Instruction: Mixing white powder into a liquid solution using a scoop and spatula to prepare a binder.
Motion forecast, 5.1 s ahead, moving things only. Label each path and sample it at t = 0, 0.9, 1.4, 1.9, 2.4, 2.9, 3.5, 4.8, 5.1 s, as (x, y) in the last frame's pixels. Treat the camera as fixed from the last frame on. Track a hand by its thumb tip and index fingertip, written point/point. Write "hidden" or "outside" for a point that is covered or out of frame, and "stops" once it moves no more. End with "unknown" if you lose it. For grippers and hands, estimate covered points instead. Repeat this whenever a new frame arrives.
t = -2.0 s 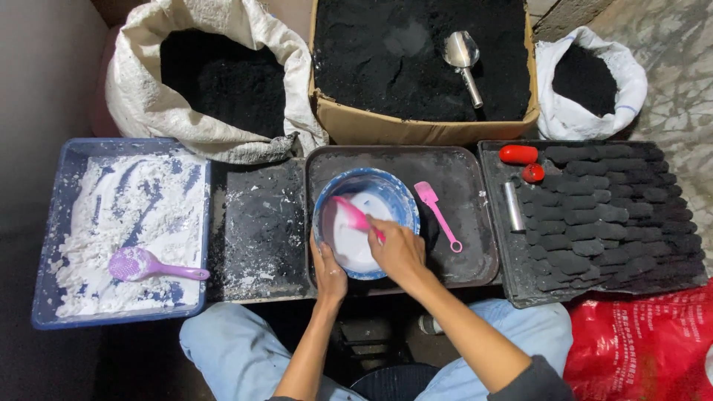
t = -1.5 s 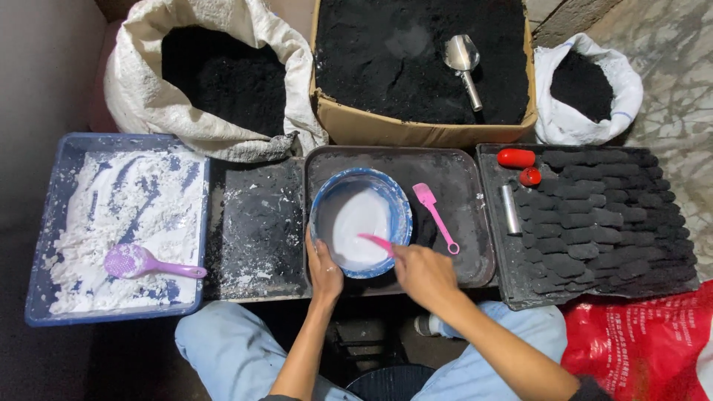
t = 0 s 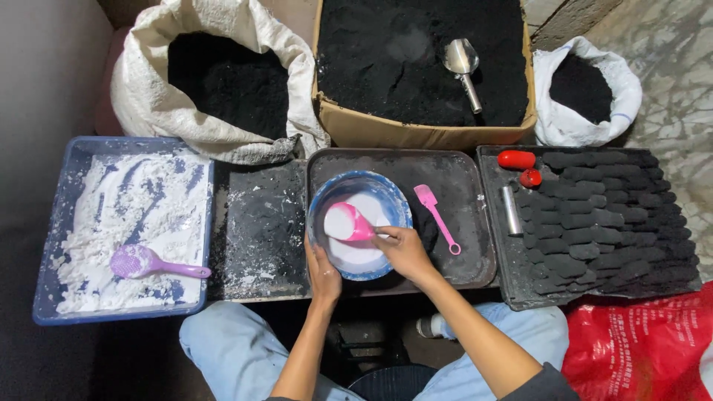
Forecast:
round blue plastic bowl: (360, 225) (350, 221) (341, 240) (316, 242) (259, 235) stops
bright pink plastic scoop: (354, 226) (383, 236) (363, 253) (341, 252) (279, 237) (268, 236) stops
light purple plastic scoop: (152, 265) (152, 265) (152, 265) (152, 265) (152, 265) (152, 265) (129, 226) (120, 265) (110, 184)
left hand: (314, 243)/(314, 222) (303, 242)/(300, 224) (290, 253)/(290, 237) (263, 269)/(257, 258) (218, 272)/(200, 268) (157, 294)/(170, 291) (45, 287)/(37, 278) (28, 291)/(19, 282) (24, 296)/(16, 286)
right hand: (371, 235)/(371, 230) (397, 250)/(394, 241) (381, 249)/(391, 243) (367, 247)/(370, 235) (305, 214)/(309, 201) (220, 237)/(219, 222) (164, 243)/(167, 239) (165, 274)/(153, 268) (140, 203)/(132, 191)

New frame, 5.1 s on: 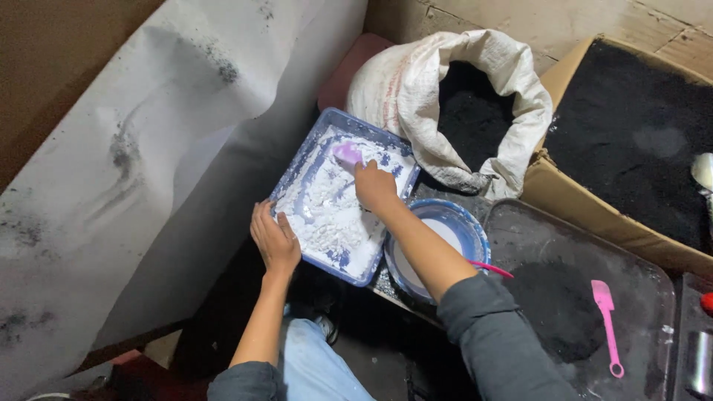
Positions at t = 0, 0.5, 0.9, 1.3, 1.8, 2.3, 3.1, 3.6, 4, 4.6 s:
light purple plastic scoop: (351, 157) (358, 206) (354, 229) (364, 234) (329, 239) (308, 226) (436, 259) (432, 257) (440, 245) (348, 230)
left hand: (279, 214)/(272, 204) (279, 212)/(273, 203) (280, 214)/(274, 205) (271, 213)/(275, 202) (265, 215)/(274, 203) (254, 213)/(266, 200) (370, 226)/(382, 216) (384, 229)/(393, 219) (366, 236)/(375, 225) (412, 291)/(396, 278)
right hand: (366, 182)/(362, 169) (374, 241)/(373, 236) (364, 258)/(362, 258) (378, 230)/(384, 232) (342, 242)/(340, 237) (326, 233)/(322, 227) (465, 280)/(460, 270) (459, 283)/(455, 272) (464, 271)/(462, 265) (409, 237)/(405, 218)

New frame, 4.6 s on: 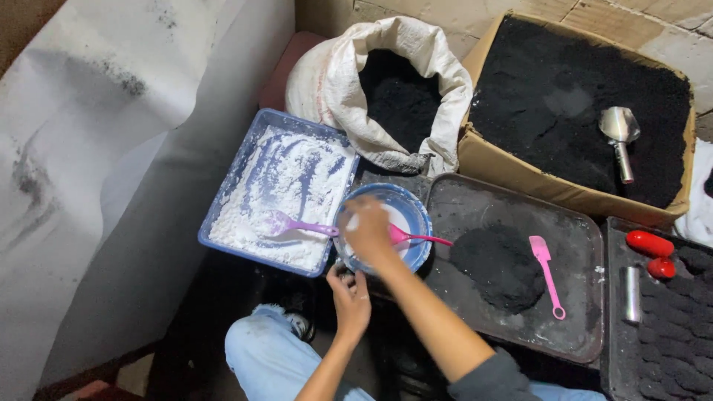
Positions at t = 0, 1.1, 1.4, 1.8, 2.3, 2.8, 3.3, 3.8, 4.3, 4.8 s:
round blue plastic bowl: (383, 228) (445, 258) (487, 264) (512, 281) (514, 299) (505, 288) (501, 287) (491, 279) (491, 273) (485, 261)
bright pink plastic scoop: (404, 235) (475, 274) (531, 262) (546, 259) (530, 277) (480, 277) (516, 279) (479, 258) (476, 260) (484, 281)
left hand: (358, 273)/(344, 263) (409, 280)/(394, 272) (446, 279)/(431, 268) (471, 288)/(456, 276) (481, 296)/(462, 279) (474, 288)/(456, 270) (467, 288)/(450, 270) (452, 280)/(438, 263) (458, 271)/(442, 255) (453, 265)/(438, 251)
right hand: (345, 222)/(341, 205) (509, 283)/(513, 275) (572, 290)/(569, 280) (588, 295)/(581, 285) (568, 307)/(561, 299) (525, 303)/(519, 298) (560, 307)/(554, 297) (523, 277)/(510, 264) (514, 274)/(502, 263) (535, 305)/(522, 292)

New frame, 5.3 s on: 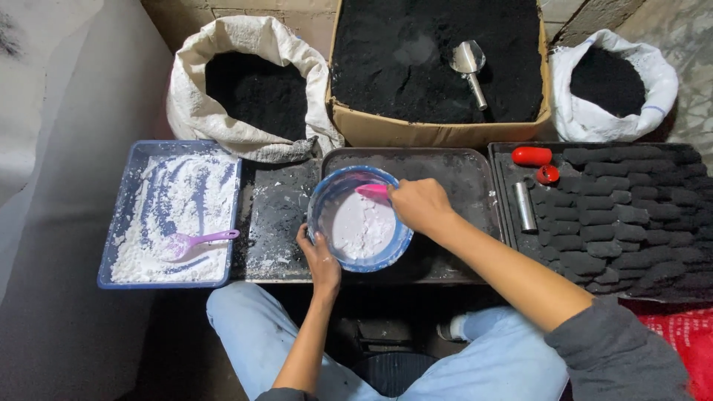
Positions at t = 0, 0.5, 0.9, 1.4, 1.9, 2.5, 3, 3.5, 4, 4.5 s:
round blue plastic bowl: (360, 218) (353, 220) (351, 219) (355, 221) (356, 217) (357, 216) (359, 222) (360, 216) (360, 217) (375, 226)
bright pink plastic scoop: (375, 192) (374, 241) (363, 244) (351, 234) (360, 224) (383, 204) (351, 228) (387, 212) (341, 214) (360, 247)
right hand: (398, 202)/(396, 196) (395, 246)/(396, 256) (384, 247)/(383, 249) (370, 241)/(367, 241) (388, 236)/(378, 227) (408, 217)/(402, 208) (384, 240)/(370, 232) (414, 232)/(404, 224) (369, 235)/(364, 231) (399, 263)/(382, 254)

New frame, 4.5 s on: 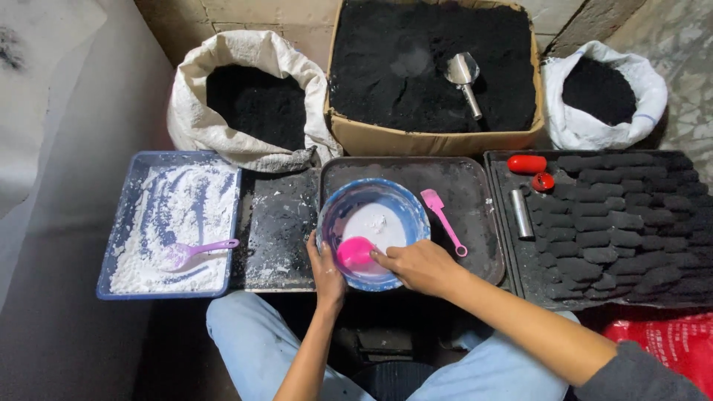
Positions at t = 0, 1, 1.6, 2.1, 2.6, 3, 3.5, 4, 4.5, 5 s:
round blue plastic bowl: (373, 234) (368, 229) (360, 226) (363, 224) (372, 222) (374, 224) (378, 233) (374, 232) (373, 231) (382, 230)
bright pink plastic scoop: (359, 254) (381, 208) (384, 249) (357, 233) (379, 202) (383, 197) (391, 210) (395, 247) (371, 254) (375, 211)
left hand: (326, 243)/(320, 230) (323, 240)/(315, 227) (317, 240)/(308, 229) (321, 242)/(311, 230) (332, 234)/(322, 222) (335, 230)/(322, 222) (335, 232)/(330, 228) (333, 231)/(327, 229) (333, 233)/(329, 231) (340, 239)/(337, 237)
right hand: (397, 270)/(381, 261) (409, 227)/(401, 215) (410, 270)/(399, 255) (382, 246)/(376, 236) (405, 215)/(396, 205) (407, 210)/(391, 190) (413, 222)/(405, 209) (416, 262)/(408, 248) (386, 264)/(381, 264) (388, 221)/(380, 220)

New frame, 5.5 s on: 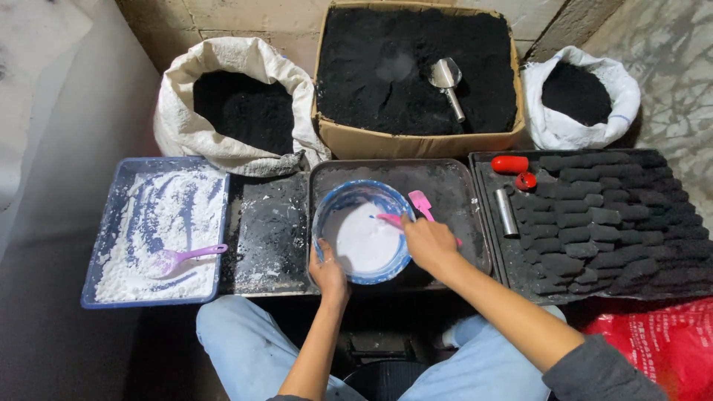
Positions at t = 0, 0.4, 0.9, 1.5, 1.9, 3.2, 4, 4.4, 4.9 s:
bright pink plastic scoop: (392, 219) (376, 247) (354, 215) (375, 224) (369, 242) (389, 221) (353, 218) (381, 208) (370, 249)
right hand: (415, 233)/(405, 221) (397, 267)/(389, 255) (373, 228)/(364, 216) (400, 236)/(388, 225) (397, 258)/(382, 242) (412, 234)/(401, 221) (372, 229)/(363, 226) (406, 224)/(395, 206) (388, 265)/(383, 261)

